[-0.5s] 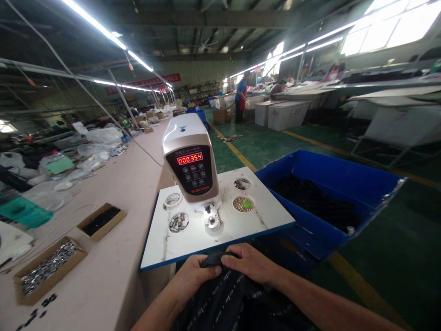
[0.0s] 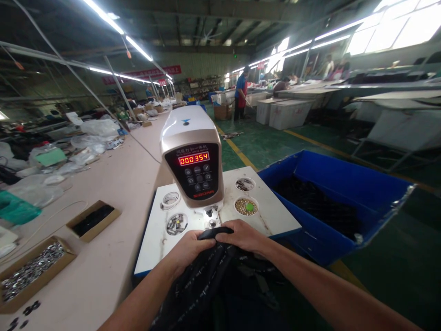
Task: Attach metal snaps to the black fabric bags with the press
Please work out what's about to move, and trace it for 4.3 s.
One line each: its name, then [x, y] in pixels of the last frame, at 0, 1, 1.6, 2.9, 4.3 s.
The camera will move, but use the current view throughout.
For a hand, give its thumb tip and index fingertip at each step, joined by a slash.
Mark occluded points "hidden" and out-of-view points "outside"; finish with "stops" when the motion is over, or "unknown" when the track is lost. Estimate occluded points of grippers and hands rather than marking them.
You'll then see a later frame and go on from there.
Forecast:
black fabric bag with white lettering: [210, 276] [208, 263] [208, 262] [211, 265] [214, 272]
left hand: [219, 242]/[218, 242] [213, 223]/[212, 224] [214, 220]/[214, 218] [212, 220]/[209, 223] [204, 219]/[205, 220]
right hand: [217, 237]/[223, 241] [215, 220]/[214, 217] [215, 217]/[214, 216] [214, 214]/[213, 217] [216, 212]/[216, 213]

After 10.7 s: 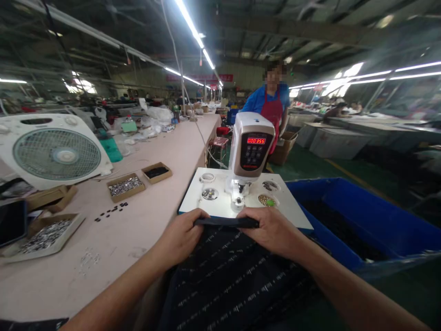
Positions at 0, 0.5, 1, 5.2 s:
black fabric bag with white lettering: [231, 276] [223, 281] [223, 294] hidden
left hand: [198, 224]/[209, 225] [220, 231]/[215, 227] [204, 258]/[205, 248] unknown
right hand: [240, 225]/[239, 228] [224, 247]/[225, 227] [217, 239]/[222, 241] unknown

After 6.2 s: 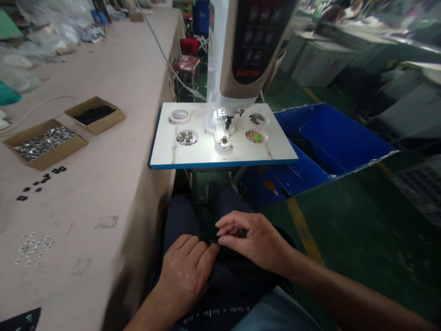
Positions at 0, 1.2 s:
black fabric bag with white lettering: [231, 285] [230, 298]
left hand: [212, 257]/[218, 250] [205, 270]/[217, 267]
right hand: [221, 240]/[216, 229] [230, 259]/[209, 256]

